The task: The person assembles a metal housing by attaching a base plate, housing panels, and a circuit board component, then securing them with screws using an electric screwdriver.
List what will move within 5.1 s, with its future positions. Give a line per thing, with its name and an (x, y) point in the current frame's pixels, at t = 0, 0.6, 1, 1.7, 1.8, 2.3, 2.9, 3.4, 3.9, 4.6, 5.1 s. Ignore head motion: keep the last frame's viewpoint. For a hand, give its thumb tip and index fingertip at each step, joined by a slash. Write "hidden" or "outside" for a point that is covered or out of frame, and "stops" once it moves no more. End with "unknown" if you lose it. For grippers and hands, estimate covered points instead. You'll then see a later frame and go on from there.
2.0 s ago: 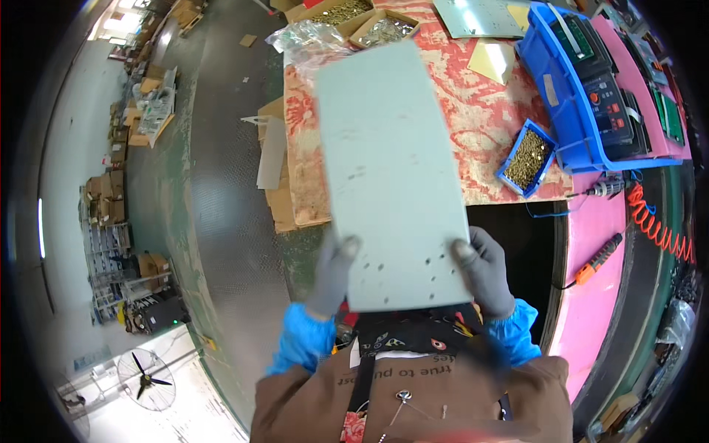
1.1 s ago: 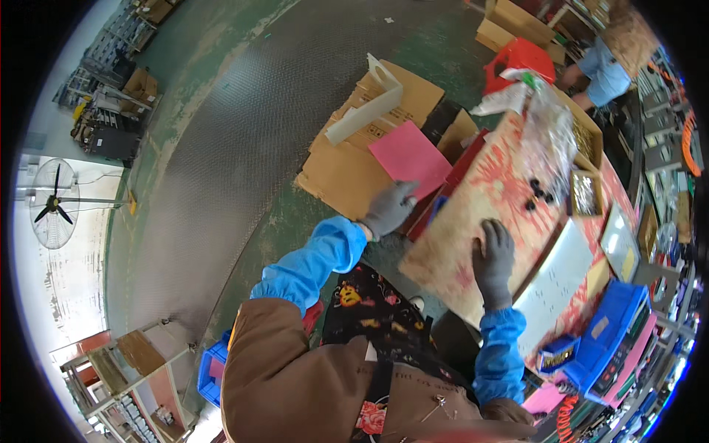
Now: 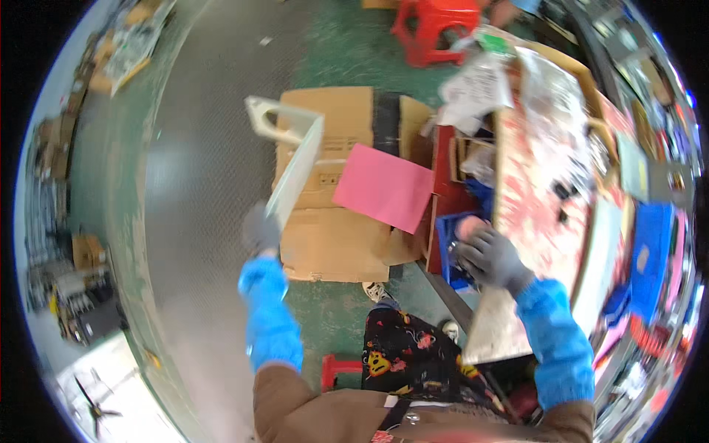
grey perforated metal base plate: (297, 166) outside (501, 418) (522, 299) (520, 292) (549, 294) stops
clear plastic bag: (552, 111) (552, 111) (552, 111) (552, 111) (552, 111) (552, 111) (552, 111) (552, 111) (552, 111) (547, 117) (540, 101)
black rubber foot: (562, 216) (562, 216) (562, 216) (562, 216) (562, 216) (556, 203) (572, 245) (581, 242) stops
black rubber foot: (549, 185) (549, 185) (549, 185) (549, 185) (549, 185) (549, 185) (549, 210) (548, 231) (554, 234) (564, 240) (564, 240)
black rubber foot: (555, 191) (555, 191) (555, 191) (555, 191) (555, 191) (555, 191) hidden hidden (579, 212) (591, 228) (591, 228)
black rubber foot: (565, 188) (565, 188) (565, 188) (565, 188) (565, 188) (565, 188) (565, 188) (554, 169) (612, 223) (608, 230) (608, 230)
left hand: (271, 213)/(267, 208) outside outside (469, 330)/(471, 318) (467, 326)/(469, 315) (535, 256)/(529, 249) (536, 185)/(547, 179) (542, 239)/(553, 224) (579, 233)/(586, 223) (546, 188)/(551, 172) (545, 163)/(546, 155)
right hand: (467, 260)/(463, 250) outside (511, 430)/(500, 411) (520, 351)/(536, 324) (519, 348)/(535, 321) (546, 208)/(547, 194) (561, 246)/(564, 232) (549, 180)/(543, 171) (608, 229)/(610, 222) (557, 180)/(557, 168) (550, 180)/(549, 163)

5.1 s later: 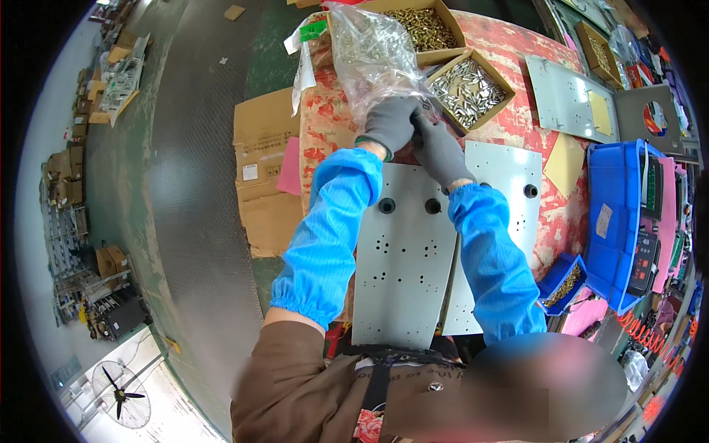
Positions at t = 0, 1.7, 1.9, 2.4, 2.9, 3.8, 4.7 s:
clear plastic bag: (374, 61) (404, 84) (394, 119) (309, 224) (292, 212) hidden hidden
orange electric screwdriver: (579, 341) (579, 341) (579, 341) (579, 341) (579, 341) (579, 379) (632, 340)
left hand: (410, 121)/(416, 112) (286, 89)/(300, 78) (357, 262)/(367, 247) (323, 252)/(318, 233) (263, 172)/(245, 151) (572, 393)/(586, 396) (488, 88)/(474, 60)
right hand: (417, 138)/(417, 119) (514, 279)/(522, 266) (501, 287)/(527, 240) (419, 304)/(402, 292) (503, 349)/(508, 331) (560, 382)/(570, 374) (632, 343)/(648, 310)

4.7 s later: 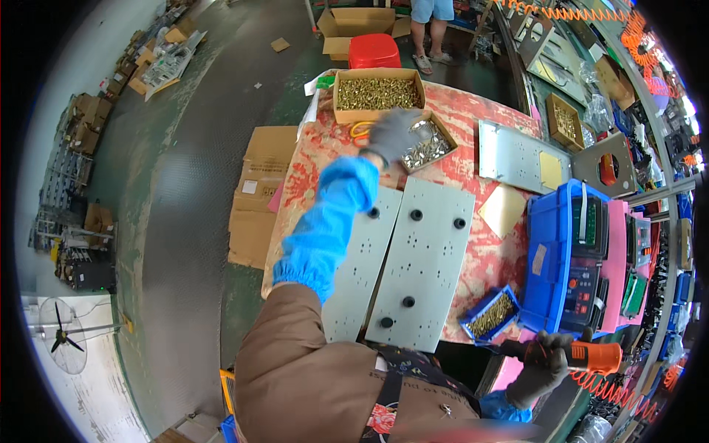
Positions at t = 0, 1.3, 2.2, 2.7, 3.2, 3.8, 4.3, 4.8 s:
orange electric screwdriver: (565, 354) (572, 319) (618, 356) (589, 335) (573, 288) (536, 204) (520, 181) (512, 185)
black rubber foot: (459, 223) (459, 223) (459, 223) (459, 223) (461, 222) (464, 209) stops
handful of brass screws: hidden (369, 88) (481, 276) (485, 288) hidden hidden hidden hidden
left hand: (426, 134)/(421, 115) (359, 79)/(370, 77) (474, 266)/(484, 267) (483, 275)/(494, 287) (465, 238)/(457, 223) (465, 217)/(458, 204) stops
right hand: (561, 351)/(585, 327) (560, 318)/(584, 300) (593, 363)/(630, 308) (587, 349)/(623, 302) (574, 293)/(605, 260) (515, 197)/(545, 178) (492, 186)/(507, 156) (484, 190)/(497, 161)

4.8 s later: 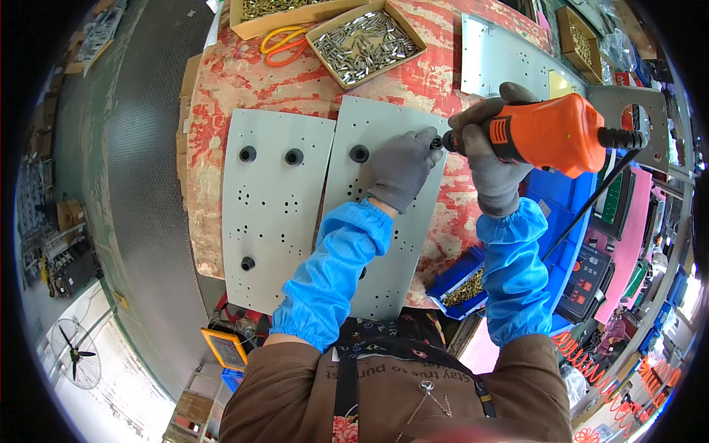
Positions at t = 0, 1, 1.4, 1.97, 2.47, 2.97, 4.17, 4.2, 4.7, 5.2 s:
orange electric screwdriver: (526, 135) (557, 281) (534, 288) (510, 310) (513, 316) (507, 160) (398, 81) (402, 83) (408, 71) (553, 202)
black rubber foot: (359, 153) (359, 153) (359, 153) (359, 153) (359, 153) (357, 127) (360, 124) (360, 125) (361, 121) (360, 113)
handful of brass screws: hidden (391, 196) (382, 185) (373, 184) (370, 201) hidden hidden hidden hidden hidden
left hand: (438, 152)/(430, 140) (386, 167)/(409, 168) (369, 163)/(389, 159) (357, 169)/(380, 170) (358, 195)/(383, 188) (367, 139)/(352, 122) (370, 132)/(356, 124) (370, 132)/(356, 124) (369, 128)/(356, 120) (369, 118)/(354, 108)
right hand: (469, 127)/(498, 82) (541, 291)/(618, 212) (515, 293)/(602, 209) (486, 329)/(593, 238) (490, 334)/(584, 235) (467, 142)/(532, 81) (347, 96)/(344, 62) (343, 97)/(345, 77) (345, 89)/(355, 51) (490, 173)/(589, 106)

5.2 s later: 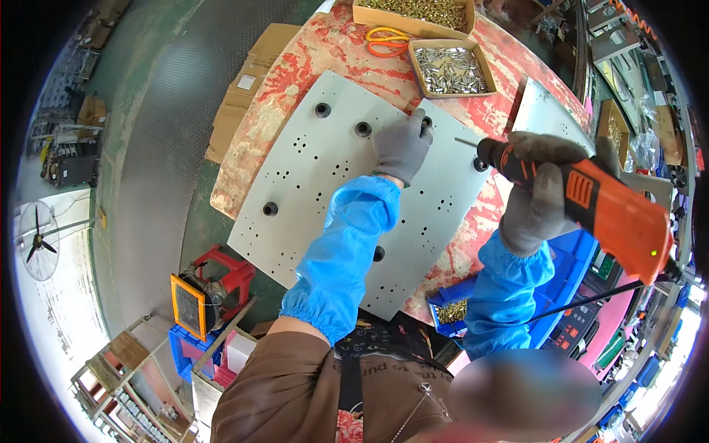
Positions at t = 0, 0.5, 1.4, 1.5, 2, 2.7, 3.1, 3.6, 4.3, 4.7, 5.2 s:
orange electric screwdriver: (578, 194) (553, 225) (467, 166) (472, 173) (477, 145) (444, 111) (443, 104) (460, 99) (313, 136) (306, 122) (370, 51)
black rubber foot: (362, 130) (362, 130) (362, 130) (368, 130) (392, 130) (391, 132) (393, 132) (390, 129) (384, 128) stops
black rubber foot: (322, 110) (322, 110) (322, 110) (322, 110) (322, 110) (322, 110) (322, 110) (322, 110) (322, 110) (322, 110) (334, 96)
handful of brass screws: hidden (399, 168) (357, 146) hidden hidden hidden hidden hidden (319, 133) hidden hidden
left hand: (432, 129)/(422, 117) (394, 147)/(412, 149) (346, 132)/(371, 149) (353, 138)/(380, 135) (392, 141)/(395, 122) (393, 142)/(392, 126) (396, 141)/(390, 130) (383, 131)/(387, 120) (304, 112)/(331, 131) (304, 118)/(339, 129) (338, 104)/(335, 89)
right hand: (540, 164)/(606, 136) (530, 209)/(590, 166) (441, 167)/(534, 108) (450, 172)/(538, 113) (447, 123)/(512, 98) (396, 101)/(426, 67) (401, 100)/(429, 63) (399, 85)/(448, 52) (285, 141)/(371, 28) (282, 132)/(353, 27) (337, 47)/(391, 3)

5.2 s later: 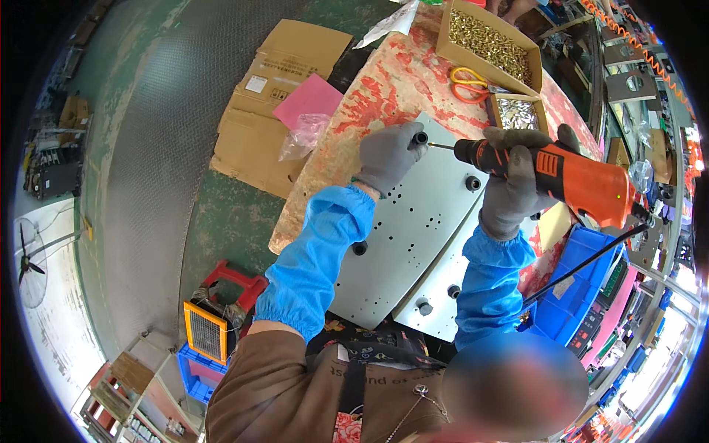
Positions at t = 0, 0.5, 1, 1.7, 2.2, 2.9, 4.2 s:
orange electric screwdriver: (548, 169) (520, 142) (507, 127) (551, 156) (580, 288) (552, 418) (505, 380)
black rubber foot: (454, 291) (454, 291) (454, 291) (454, 291) (454, 291) hidden (455, 325)
handful of brass screws: hidden hidden hidden hidden (439, 184) (488, 307) hidden
left hand: (423, 147)/(419, 129) (426, 150)/(422, 131) (427, 151)/(421, 135) (399, 133)/(405, 121) (435, 177)/(446, 180) (492, 306)/(487, 303) (451, 324)/(455, 314)
right hand: (519, 148)/(568, 124) (477, 125)/(499, 102) (451, 116)/(463, 111) (509, 135)/(563, 91) (574, 301)/(631, 247) (540, 431)/(585, 413) (488, 366)/(525, 360)

